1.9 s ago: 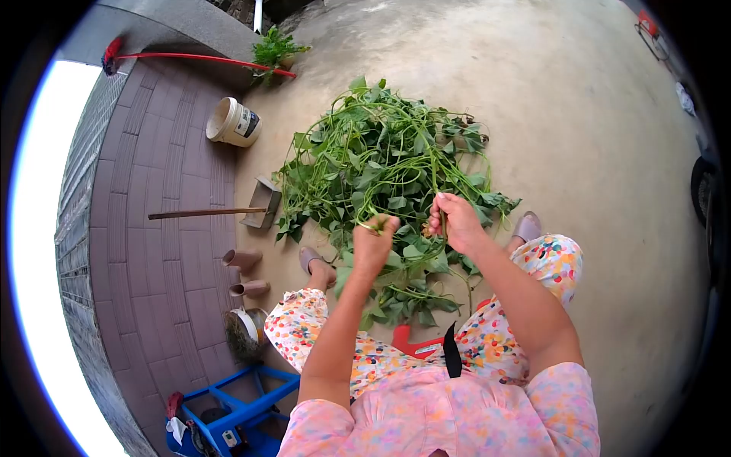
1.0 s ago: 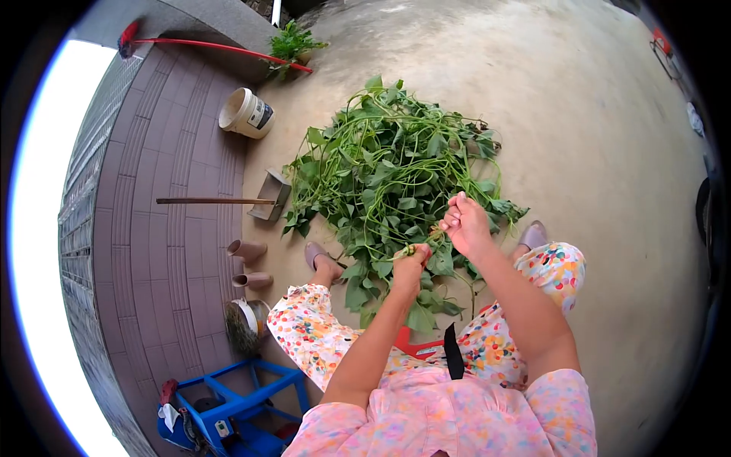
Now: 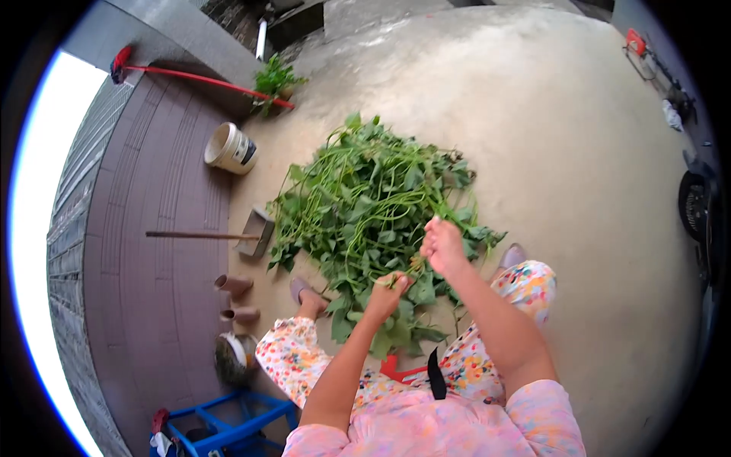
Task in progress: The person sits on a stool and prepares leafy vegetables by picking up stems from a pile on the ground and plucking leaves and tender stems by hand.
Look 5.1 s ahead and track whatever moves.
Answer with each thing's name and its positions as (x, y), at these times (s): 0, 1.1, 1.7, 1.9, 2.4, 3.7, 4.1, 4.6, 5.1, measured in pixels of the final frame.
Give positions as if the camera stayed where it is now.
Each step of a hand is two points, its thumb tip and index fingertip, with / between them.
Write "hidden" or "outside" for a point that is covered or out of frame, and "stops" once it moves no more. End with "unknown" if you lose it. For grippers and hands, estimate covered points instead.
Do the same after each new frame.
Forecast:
long thin green vine: (436, 226) (420, 254) (442, 238) (421, 253) (418, 247) (424, 239) (465, 190) (415, 164) (354, 156)
bunch of plucked leafy stems: (394, 308) (401, 292) (397, 302) (394, 310) (398, 291) (407, 293) (320, 326) (227, 381) (324, 408)
left hand: (407, 278)/(411, 282) (399, 258)/(399, 262) (407, 276)/(412, 282) (390, 266)/(394, 275) (387, 243)/(389, 250) (395, 258)/(402, 263) (346, 283)/(351, 289) (220, 345)/(224, 350) (323, 400)/(324, 403)
right hand: (437, 214)/(431, 227) (435, 239)/(425, 244) (448, 222)/(440, 231) (435, 229)/(428, 237) (431, 229)/(424, 236) (434, 240)/(436, 244) (472, 210)/(466, 218) (450, 226)/(444, 236) (420, 255)/(417, 265)

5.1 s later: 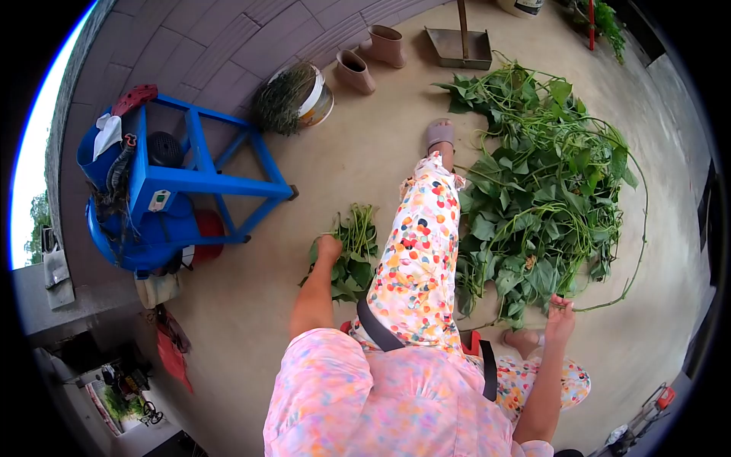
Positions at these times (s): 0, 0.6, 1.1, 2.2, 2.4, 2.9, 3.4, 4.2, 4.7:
long thin green vine: (644, 223) (646, 242) (573, 224) hidden hidden hidden (703, 230) stops
thick leafy green vine: hidden hidden hidden hidden hidden hidden hidden (563, 253) (593, 285)
left hand: (338, 242)/(335, 244) (348, 162)/(347, 163) (599, 152)/(584, 175) unknown
right hand: (573, 302)/(564, 302) (544, 305)/(540, 304) (516, 325)/(518, 322) (562, 315)/(569, 307) (555, 318)/(556, 311) (558, 328)/(556, 324) (572, 329)/(572, 325) (579, 325)/(577, 322) (603, 308)/(597, 304)

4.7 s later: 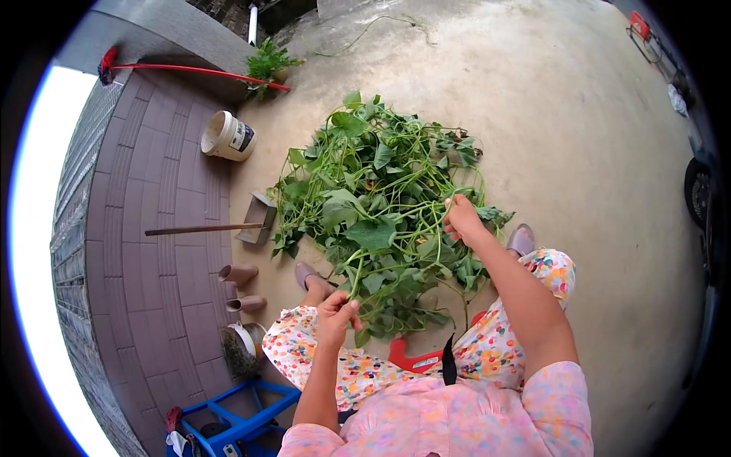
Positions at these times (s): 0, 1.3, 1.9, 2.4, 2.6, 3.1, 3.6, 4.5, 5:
thick leafy green vine: (383, 234) (407, 244) (363, 251) (346, 259) (376, 267) (409, 250) (411, 247) (411, 234) (408, 243)
bunch of plucked leafy stems: hidden hidden hidden hidden hidden hidden hidden (366, 243) (321, 247)
left hand: (356, 300)/(356, 300) (379, 248)/(385, 244) (317, 222)/(317, 222) (308, 228)/(306, 228) (359, 238)/(358, 238) (397, 239)/(406, 245) (403, 254)/(403, 255) (365, 216)/(369, 214) (322, 223)/(323, 230)
right hand: (445, 200)/(446, 202) (413, 248)/(414, 246) (403, 273)/(385, 251) (433, 343)/(438, 340) (399, 253)/(402, 262) (406, 245)/(411, 257) (411, 245)/(411, 255) (414, 235)/(420, 248) (411, 245)/(417, 259)

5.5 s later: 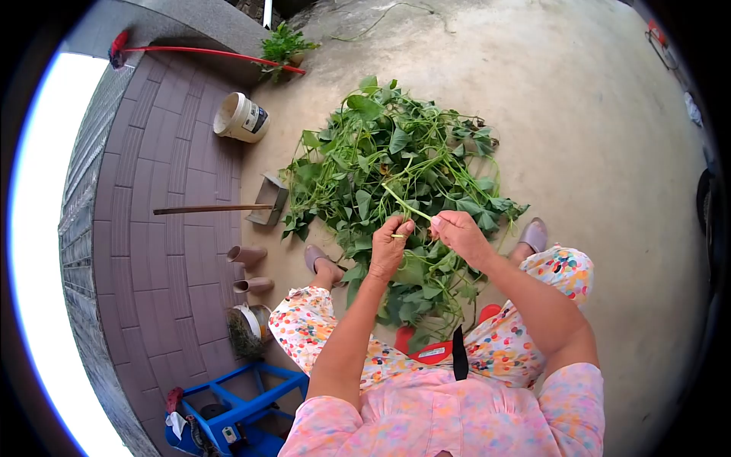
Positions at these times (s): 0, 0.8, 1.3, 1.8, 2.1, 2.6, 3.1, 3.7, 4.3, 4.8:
thick leafy green vine: (432, 221) (411, 249) (414, 252) (411, 251) (417, 249) (411, 261) (420, 256) (450, 212) (449, 205) (430, 223)
bunch of plucked leafy stems: (402, 249) (356, 233) (325, 226) (317, 222) (307, 241) (364, 224) (302, 227) (389, 254) (416, 264) (397, 271)
left hand: (410, 223)/(411, 225) (366, 211)/(362, 204) (348, 202)/(348, 200) (339, 198)/(336, 198) (307, 206)/(306, 217) (365, 189)/(365, 179) (324, 199)/(322, 198) (398, 217)/(397, 216) (437, 234)/(437, 239) (397, 210)/(400, 218)
right hand: (435, 218)/(438, 236) (419, 254)/(428, 258) (422, 256)/(435, 262) (419, 259)/(430, 264) (425, 255)/(437, 260) (422, 269)/(431, 269) (429, 263)/(439, 269) (452, 198)/(450, 204) (461, 183)/(445, 192) (419, 234)/(408, 244)

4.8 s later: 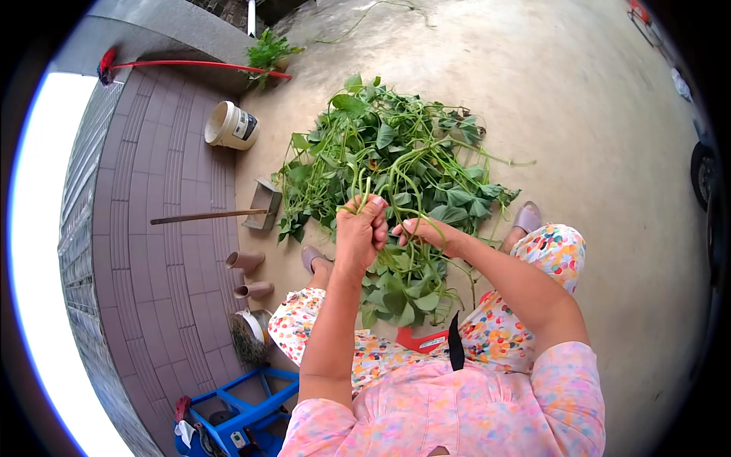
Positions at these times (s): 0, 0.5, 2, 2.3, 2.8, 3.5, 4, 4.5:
thick leafy green vine: (416, 211) (407, 215) (407, 223) (419, 205) (416, 205) (427, 194) (420, 202) (420, 206)
bunch of plucked leafy stems: (383, 257) (350, 219) (343, 222) (331, 243) (389, 242) (395, 241) (404, 244) (355, 232)
left hand: (378, 198)/(382, 206) (351, 189)/(350, 194) (347, 203)/(346, 204) (344, 214)/(344, 220) (398, 207)/(398, 213) (406, 212)/(407, 219) (416, 213)/(419, 220) (360, 204)/(362, 206)
right hand: (405, 222)/(396, 233) (411, 213)/(425, 227) (415, 227)/(427, 242) (422, 210)/(431, 229) (418, 210)/(431, 227) (427, 196)/(431, 216) (423, 201)/(426, 218) (421, 210)/(427, 221)

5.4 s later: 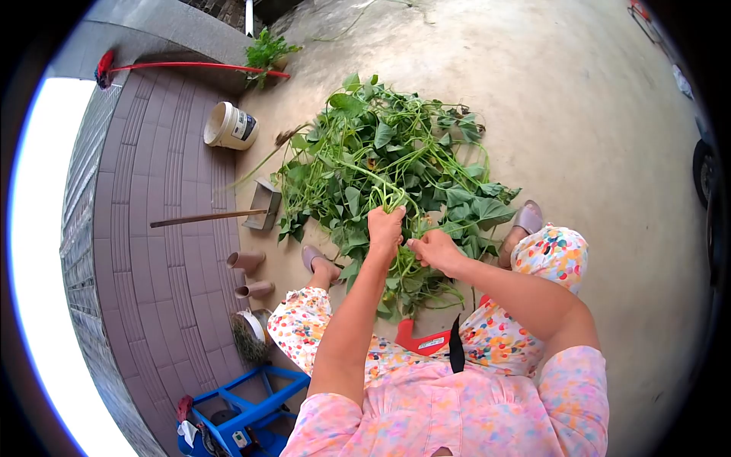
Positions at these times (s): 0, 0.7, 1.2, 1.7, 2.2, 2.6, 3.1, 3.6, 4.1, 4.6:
thick leafy green vine: (411, 223) (405, 223) (414, 224) (420, 212) (412, 217) (414, 213) (416, 211) (411, 207) (425, 207) (403, 211)
bunch of plucked leafy stems: (395, 240) (360, 230) (324, 240) (406, 238) (385, 235) (338, 234) (409, 250) (397, 244) (408, 254) (387, 239)
left hand: (403, 207)/(398, 213) (371, 205)/(369, 203) (309, 204)/(307, 214) (415, 207)/(418, 212) (394, 213)/(394, 210) (335, 202)/(332, 205) (416, 224)/(418, 221) (400, 215)/(405, 207) (412, 229)/(417, 226) (392, 206)/(391, 215)
right hand: (409, 243)/(425, 256) (410, 229)/(420, 239) (423, 223)/(427, 232) (422, 209)/(426, 218) (414, 218)/(420, 225) (419, 214)/(422, 223) (419, 209)/(424, 215) (414, 209)/(422, 218) (426, 202)/(428, 208) (410, 215)/(413, 233)

